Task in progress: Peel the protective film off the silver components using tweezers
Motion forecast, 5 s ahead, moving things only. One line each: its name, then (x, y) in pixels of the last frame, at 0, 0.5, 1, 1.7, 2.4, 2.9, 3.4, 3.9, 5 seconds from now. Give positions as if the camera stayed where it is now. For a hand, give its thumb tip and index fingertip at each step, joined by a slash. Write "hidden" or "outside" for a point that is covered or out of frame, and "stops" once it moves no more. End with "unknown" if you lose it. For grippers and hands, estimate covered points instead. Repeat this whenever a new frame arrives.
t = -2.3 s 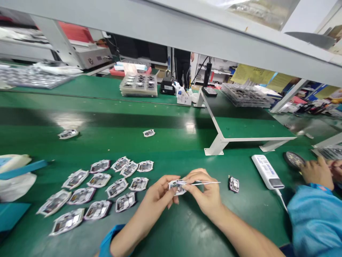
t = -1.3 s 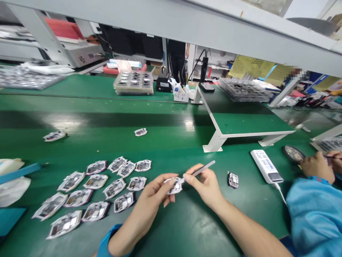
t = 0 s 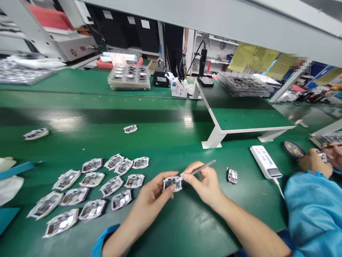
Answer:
left hand: (177, 185)/(178, 175) (176, 178)/(177, 176) (174, 178)/(178, 177) (176, 183)/(179, 178) (175, 184)/(178, 176) (174, 184)/(177, 176) (174, 184)/(178, 175) (175, 185)/(179, 177) (175, 181)/(179, 176)

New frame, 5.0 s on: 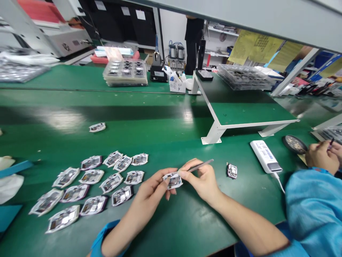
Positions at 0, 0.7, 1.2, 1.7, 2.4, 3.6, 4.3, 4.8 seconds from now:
metal tweezers: (195, 168) (195, 169) (195, 186) (195, 175) (194, 173) (197, 170) (199, 170) (196, 179)
left hand: (174, 177)/(177, 172) (171, 173)/(175, 180) (171, 175)/(173, 180) (171, 176)/(174, 180) (174, 175)/(175, 182) (176, 177)/(177, 177) stops
right hand: (179, 172)/(182, 171) (178, 175)/(180, 174) (175, 186)/(174, 189) (178, 178)/(177, 180) (177, 178)/(178, 179) (180, 175)/(180, 176) (182, 175)/(183, 175) (177, 182)/(178, 185)

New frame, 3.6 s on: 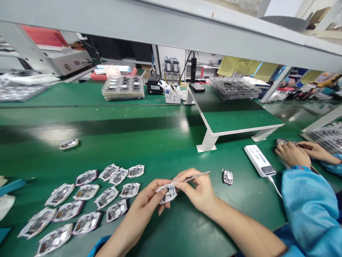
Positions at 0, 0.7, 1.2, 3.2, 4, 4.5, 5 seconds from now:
metal tweezers: (191, 178) (193, 177) (190, 187) hidden (188, 179) (192, 177) (185, 191)
silver component with film: (167, 193) (166, 194) (166, 193) (138, 139) stops
silver component with film: (228, 177) (228, 177) (228, 177) (212, 167) (166, 186) (165, 190) (163, 193)
left hand: (171, 185)/(173, 186) (169, 185)/(171, 188) (168, 188)/(172, 187) (215, 174)/(209, 158) (170, 195)/(173, 172) (170, 192)/(173, 180) (173, 197)/(174, 183)
right hand: (175, 183)/(175, 185) (176, 183)/(177, 183) (172, 191)/(173, 193) (168, 209)/(173, 204) (171, 186)/(173, 184) (175, 183)/(176, 181) (167, 194)/(167, 196)

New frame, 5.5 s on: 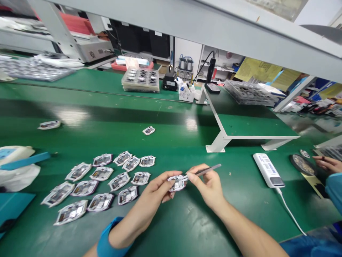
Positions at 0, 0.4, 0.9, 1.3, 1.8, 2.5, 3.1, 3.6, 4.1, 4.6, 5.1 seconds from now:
metal tweezers: (203, 172) (202, 171) (202, 171) (203, 170) (204, 172) (204, 175) (201, 182) (200, 177) (201, 172) stops
left hand: (179, 179)/(181, 176) (181, 175)/(182, 175) (183, 183)/(183, 177) (183, 185)/(184, 177) (184, 183)/(183, 175) (179, 175)/(182, 177) (180, 178)/(182, 179) (179, 178)/(182, 178) (180, 180)/(183, 178) (181, 184)/(184, 178) (183, 186)/(185, 178)
right hand: (188, 174)/(189, 174) (188, 174)/(190, 175) (188, 174)/(190, 174) (188, 173)/(191, 174) (189, 174)/(190, 176) (188, 176)/(189, 177) (184, 181)/(184, 183) (185, 180)/(186, 181) (187, 175)/(188, 176) stops

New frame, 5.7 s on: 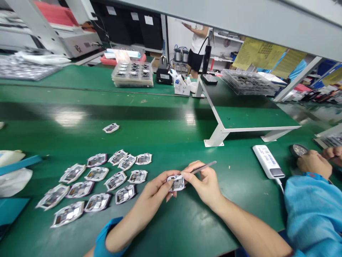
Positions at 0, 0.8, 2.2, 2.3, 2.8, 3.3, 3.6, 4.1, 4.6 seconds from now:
metal tweezers: (199, 169) (203, 170) (198, 181) (199, 177) (196, 175) (196, 176) (196, 174) (196, 176) (198, 173)
silver component with film: (176, 183) hidden (149, 202) (149, 202) (155, 198) (152, 199) (160, 194) (162, 193) (166, 192)
left hand: (178, 179)/(183, 176) (176, 175)/(180, 177) (175, 176)/(176, 184) (175, 176)/(176, 184) (177, 176)/(176, 185) (178, 176)/(175, 184) (175, 177)/(177, 180) (177, 179)/(178, 179) (180, 186)/(180, 175)
right hand: (183, 173)/(185, 174) (188, 170)/(189, 171) (181, 184)/(181, 185) (182, 180)/(183, 181) (181, 180)/(182, 180) (180, 180)/(182, 181) (182, 177)/(183, 179) (181, 179)/(181, 181) (182, 175)/(182, 176)

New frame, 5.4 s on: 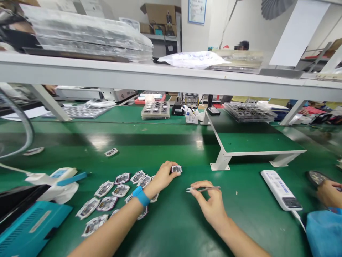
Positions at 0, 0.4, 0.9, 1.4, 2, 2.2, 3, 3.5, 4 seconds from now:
metal tweezers: (203, 189) (202, 190) (202, 191) (207, 188) (204, 188) (203, 189) (202, 205) (202, 199) (201, 194)
silver component with film: (176, 169) (165, 161) (162, 159) stops
silver component with film: hidden hidden (161, 179) (175, 187) (181, 193) (180, 195) (175, 196) (177, 199) (178, 201)
left hand: (180, 172)/(179, 168) (167, 163)/(163, 158) (160, 182)/(160, 177) (180, 184)/(177, 186) (185, 199)/(187, 191) (187, 201)/(187, 192) (182, 193)/(186, 196) (183, 195)/(188, 198) (185, 198)/(189, 201)
right hand: (193, 189)/(192, 190) (193, 190)/(192, 190) (192, 190)/(191, 190) (196, 188)/(196, 187) (191, 190)/(193, 189) (190, 191)/(191, 190) (186, 203)/(183, 205) (187, 199)/(186, 201) (189, 197)/(188, 197)

